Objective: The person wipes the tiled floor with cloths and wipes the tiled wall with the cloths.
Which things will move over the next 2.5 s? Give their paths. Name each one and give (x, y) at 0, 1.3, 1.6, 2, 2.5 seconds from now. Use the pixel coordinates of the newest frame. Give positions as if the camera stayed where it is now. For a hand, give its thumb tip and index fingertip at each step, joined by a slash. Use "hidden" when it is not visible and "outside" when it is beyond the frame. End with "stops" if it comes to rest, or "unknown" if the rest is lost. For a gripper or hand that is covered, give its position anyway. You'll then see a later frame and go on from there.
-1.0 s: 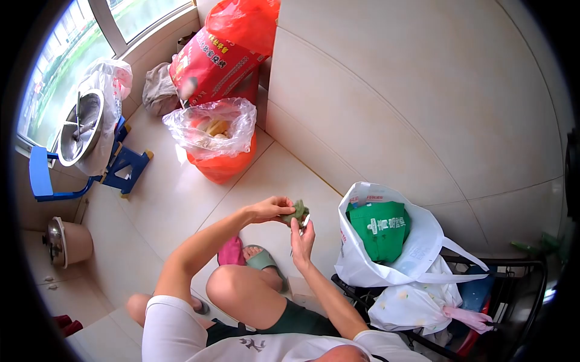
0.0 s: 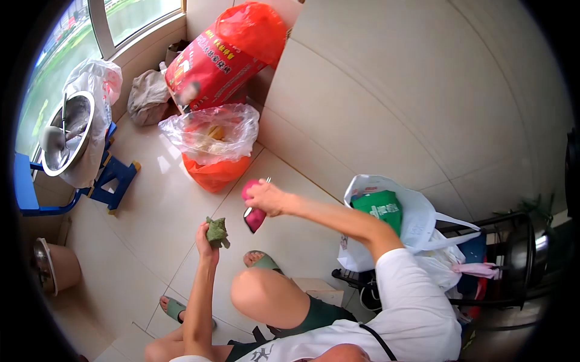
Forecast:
small green cloth: (217, 232) (229, 228) (207, 246) (202, 261) (203, 251)
pink cloth with dark trim: (254, 206) (296, 64) (282, 127) (312, 178) (328, 160)
left hand: (207, 225)/(209, 220) (223, 221)/(226, 219) (202, 240)/(204, 239) (195, 256)/(197, 254) (195, 243)/(197, 241)
right hand: (262, 210)/(254, 207) (298, 73)/(296, 72) (273, 137)/(270, 135) (309, 189)/(307, 183) (327, 172)/(328, 168)

